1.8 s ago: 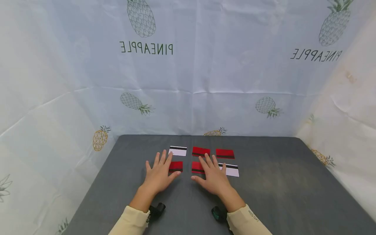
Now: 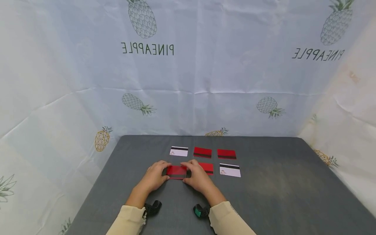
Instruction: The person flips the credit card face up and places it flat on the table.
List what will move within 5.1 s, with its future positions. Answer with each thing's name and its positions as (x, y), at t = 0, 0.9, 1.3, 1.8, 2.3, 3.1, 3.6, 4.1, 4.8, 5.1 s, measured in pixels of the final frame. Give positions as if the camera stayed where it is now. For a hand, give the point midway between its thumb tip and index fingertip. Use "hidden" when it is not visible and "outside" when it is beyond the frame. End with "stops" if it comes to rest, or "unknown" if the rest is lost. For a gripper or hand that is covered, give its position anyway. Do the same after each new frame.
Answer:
left hand: (170, 174) (177, 176) (179, 175) (178, 171) (178, 173) (174, 171) stops
right hand: (181, 174) (178, 175) (180, 175) (180, 170) (177, 171) (181, 171) (182, 172) (181, 173) (182, 172) (197, 169)

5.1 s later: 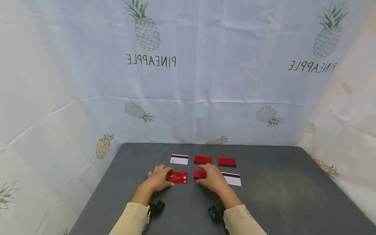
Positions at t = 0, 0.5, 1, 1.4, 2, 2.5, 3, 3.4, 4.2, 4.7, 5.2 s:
left hand: (173, 180) (176, 176) (195, 179) (197, 181) (197, 180) (197, 182) (201, 180) (202, 180) (201, 178) (199, 177) (199, 182)
right hand: (197, 176) (210, 181) (209, 181) (209, 180) (209, 181) (209, 181) (205, 180) (203, 179) (200, 177) (203, 175) (209, 181)

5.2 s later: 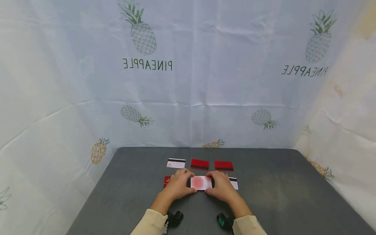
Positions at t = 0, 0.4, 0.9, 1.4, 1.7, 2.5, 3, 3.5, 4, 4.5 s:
red-backed card with red circle design: (201, 183) (200, 183) (198, 184) (192, 180) stops
white floral card: (233, 183) (233, 183) (233, 183) (233, 183) (226, 181) stops
left hand: (196, 185) (195, 187) (195, 186) (194, 187) (194, 186) (221, 188) (221, 189) (219, 186) (221, 187) (223, 187)
right hand: (206, 185) (206, 186) (206, 185) (227, 186) (234, 186) (233, 189) (232, 189) (231, 189) (232, 187) (225, 185)

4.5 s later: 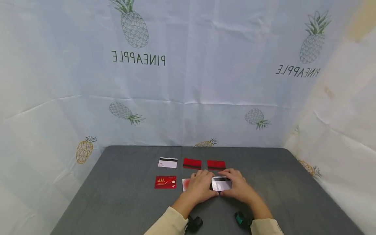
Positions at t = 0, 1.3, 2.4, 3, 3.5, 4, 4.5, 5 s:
right hand: (219, 185) (215, 183) (220, 181) (224, 188) stops

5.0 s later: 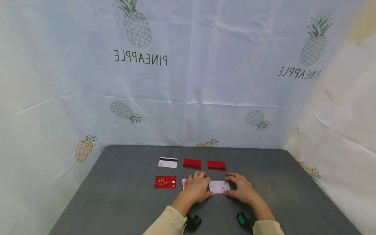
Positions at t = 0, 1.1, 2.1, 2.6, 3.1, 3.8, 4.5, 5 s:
white floral card: (168, 163) (168, 164) (169, 171) (168, 169) (170, 166) (173, 163) stops
left hand: (212, 190) (162, 165) (163, 171) (163, 171) (164, 168) (170, 165) stops
right hand: (224, 189) (201, 172) (174, 170) (173, 169) (175, 168) (172, 164) stops

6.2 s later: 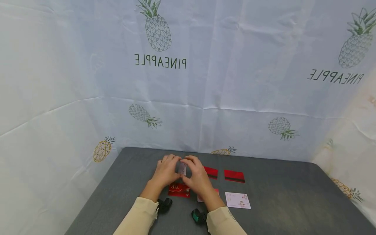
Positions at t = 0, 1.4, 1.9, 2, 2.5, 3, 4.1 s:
right hand: (181, 170) (188, 175) (189, 176) (189, 176) (191, 173) (215, 174) (214, 176)

